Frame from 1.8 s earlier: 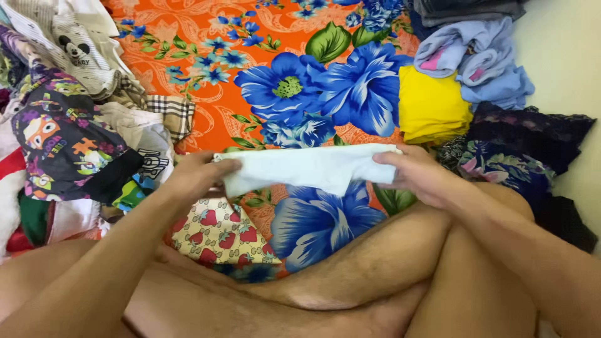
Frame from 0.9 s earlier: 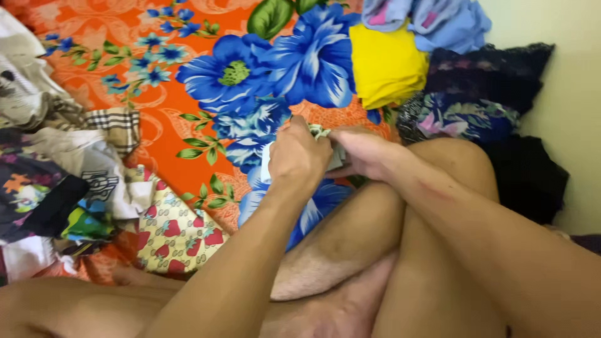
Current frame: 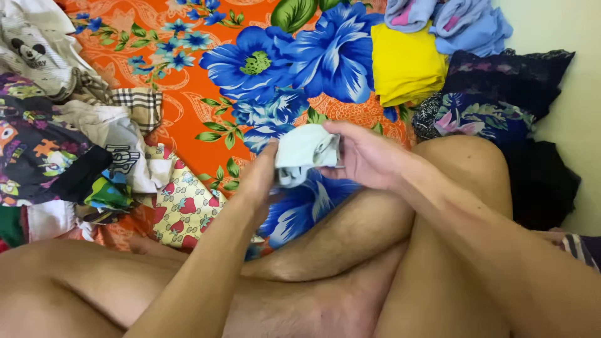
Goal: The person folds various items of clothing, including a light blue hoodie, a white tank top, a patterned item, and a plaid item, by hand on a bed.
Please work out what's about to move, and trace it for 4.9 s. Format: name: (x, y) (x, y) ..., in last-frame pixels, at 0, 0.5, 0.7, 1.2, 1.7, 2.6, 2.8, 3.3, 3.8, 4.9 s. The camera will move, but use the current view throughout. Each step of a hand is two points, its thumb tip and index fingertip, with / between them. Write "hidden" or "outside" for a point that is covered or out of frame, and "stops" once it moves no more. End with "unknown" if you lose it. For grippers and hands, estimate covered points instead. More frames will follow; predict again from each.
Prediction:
pale mint-blue garment: (306, 153) (290, 175) (281, 183) (284, 190) (281, 192) (287, 184) (296, 184) outside (483, 30) (483, 30)
cream strawberry-print garment with red cuffs: (186, 208) (186, 208) (186, 208) (186, 208) (186, 208) (186, 208) (186, 208) (186, 208) (186, 208) (267, 271)
white top with dark lettering: (113, 146) (113, 146) (113, 146) (113, 146) (113, 146) (113, 146) (113, 146) (113, 146) (113, 146) (193, 174)
left hand: (281, 135)/(278, 159) (254, 168)/(263, 187) (257, 179)/(254, 191) (258, 190)/(249, 201) (257, 184)/(250, 203) (274, 186)/(281, 187) (288, 184)/(276, 189) (546, 22)/(477, 21) (241, 195)/(234, 183) (235, 210)/(208, 196)
right hand: (322, 124)/(309, 139) (297, 140)/(291, 157) (271, 148)/(276, 171) (292, 174)/(306, 163) (257, 236)/(265, 180) (277, 167)/(276, 178) (293, 175)/(292, 181) outside (289, 165)/(281, 161) (242, 207)/(259, 206)

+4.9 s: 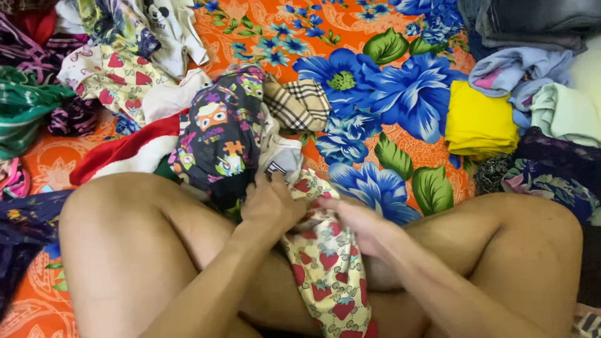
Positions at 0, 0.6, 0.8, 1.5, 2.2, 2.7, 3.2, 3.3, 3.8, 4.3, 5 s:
dark owl-print garment: (221, 131) (163, 104) (177, 106) (350, 195) (364, 186) (355, 170) (350, 175) (351, 174) (352, 173) (344, 178) (342, 172)
cream strawberry-print garment with red cuffs: (324, 263) (268, 215) (295, 212) stops
white top with dark lettering: (280, 155) (223, 149) stops
red, white and green Christmas garment: (136, 150) (85, 141) (145, 117) stops
left hand: (301, 199)/(276, 179) (184, 128)/(179, 122) (197, 130)/(188, 133) (356, 162)/(359, 161) (317, 138)/(316, 148) (302, 143)/(291, 144) (357, 210)/(354, 178) (364, 217)/(359, 181) (365, 220)/(358, 183) (326, 190)/(327, 175) (320, 151)/(307, 161)
right hand: (309, 199)/(315, 204) (234, 160)/(242, 169) (289, 175)/(290, 177) (366, 172)/(361, 161) (409, 173)/(402, 161) (420, 126)/(429, 123) (391, 147)/(405, 147) (388, 145)/(402, 142) (393, 147)/(401, 115) (363, 183)/(359, 168) (350, 211)/(359, 177)

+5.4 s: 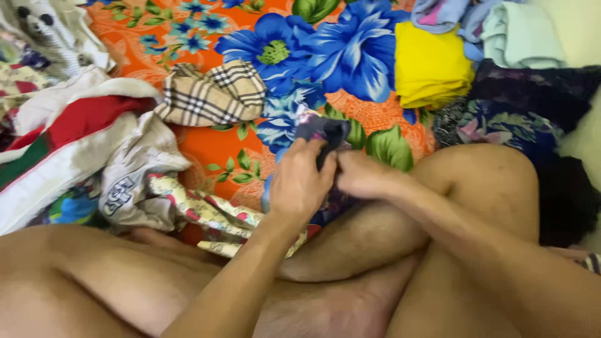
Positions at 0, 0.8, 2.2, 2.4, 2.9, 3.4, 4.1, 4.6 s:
dark owl-print garment: (319, 146) (305, 148) (319, 159) (318, 159) (307, 163) (312, 152) (367, 125) (434, 54)
left hand: (330, 156)/(324, 145) (346, 195)/(333, 170) (305, 175)/(304, 170) (295, 165)/(294, 170) (289, 166)/(284, 172) (310, 124)/(296, 153) (385, 146)/(371, 157) (429, 76)/(392, 82)
right hand: (328, 177)/(326, 166) (298, 161)/(303, 134) (316, 154)/(322, 149) (318, 145)/(322, 141) (313, 149)/(317, 143) (324, 140)/(318, 153) (372, 94)/(364, 111) (437, 71)/(438, 81)

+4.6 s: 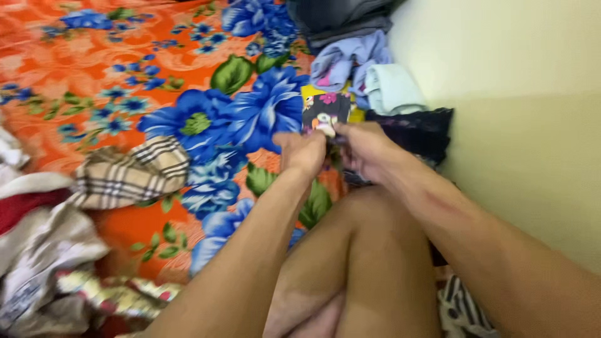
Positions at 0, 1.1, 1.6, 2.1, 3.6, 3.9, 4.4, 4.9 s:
dark owl-print garment: (325, 113) (344, 96) stops
beige plaid shorts: (131, 173) (131, 173) (130, 171) (183, 241) (228, 217) (225, 218) (214, 222) (211, 224)
left hand: (319, 133)/(296, 140) (242, 193)/(238, 182) (144, 209)/(148, 206) (170, 249)/(148, 257) (223, 270)/(210, 264) (220, 272)/(205, 267) (213, 267)/(200, 267) (177, 295)/(205, 256)
right hand: (331, 126)/(337, 132) (266, 137)/(264, 137) (212, 199)/(212, 197) (175, 218)/(193, 218) (253, 188)/(268, 189) (258, 178)/(264, 169) (241, 191)/(236, 188) (248, 193)/(235, 193)

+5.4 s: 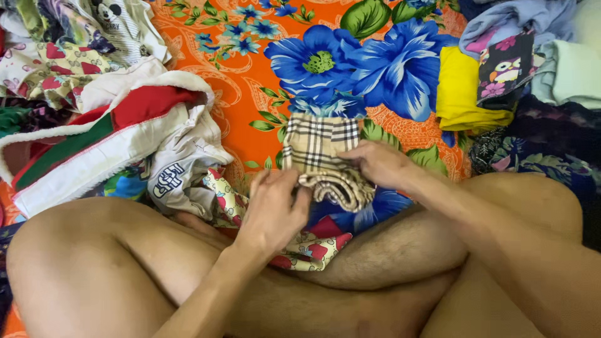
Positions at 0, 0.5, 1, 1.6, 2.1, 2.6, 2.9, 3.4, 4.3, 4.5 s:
beige plaid shorts: (326, 160) (323, 168) (322, 169) (321, 168) (320, 169) (321, 182) (323, 178) (319, 172) (323, 168) (349, 153)
left hand: (305, 187)/(312, 191) (307, 176)/(299, 180) (320, 186)/(308, 184) (296, 188)/(285, 175) (295, 227)/(311, 190) (303, 211)/(306, 207) (306, 190)/(298, 176) (294, 165)/(283, 166) (335, 176)/(314, 193) (356, 171)/(349, 186)
right hand: (363, 162)/(339, 158) (360, 181)/(353, 177) (341, 175)/(350, 184) (345, 175)/(357, 167) (352, 209)/(353, 183) (354, 206)/(360, 207) (350, 168)/(354, 178) (344, 158)/(354, 158) (328, 174)/(328, 171) (356, 147)/(347, 162)

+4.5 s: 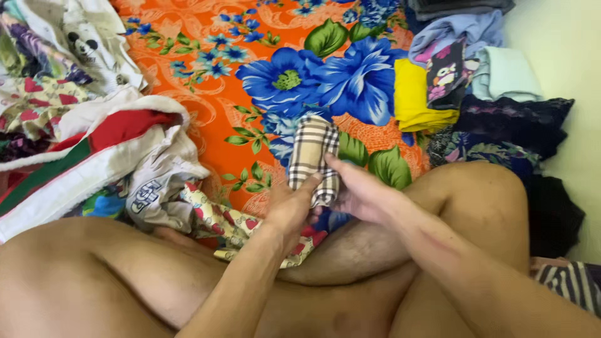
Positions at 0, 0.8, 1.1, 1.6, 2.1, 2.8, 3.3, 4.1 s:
beige plaid shorts: (315, 160) (462, 81) (470, 69) (472, 65) (465, 77) stops
cream strawberry-print garment with red cuffs: (230, 228) (230, 228) (230, 228) (230, 228) (230, 228) (312, 186) (241, 246) (213, 184)
white top with dark lettering: (161, 183) (161, 183) (161, 183) (161, 183) (161, 183) (186, 173) (205, 165) (324, 196)
left hand: (321, 175)/(318, 190) (469, 111)/(460, 97) (476, 106)/(473, 91) (445, 119)/(444, 98) (269, 212)/(271, 204) (264, 185)/(255, 165) (195, 166)/(179, 159) (292, 173)/(286, 195)
right hand: (321, 153)/(316, 169) (475, 82)/(479, 87) (482, 80)/(485, 82) (467, 85)/(471, 85) (313, 183)/(310, 185) (345, 160)/(334, 164) (215, 214)/(237, 200) (328, 151)/(328, 153)

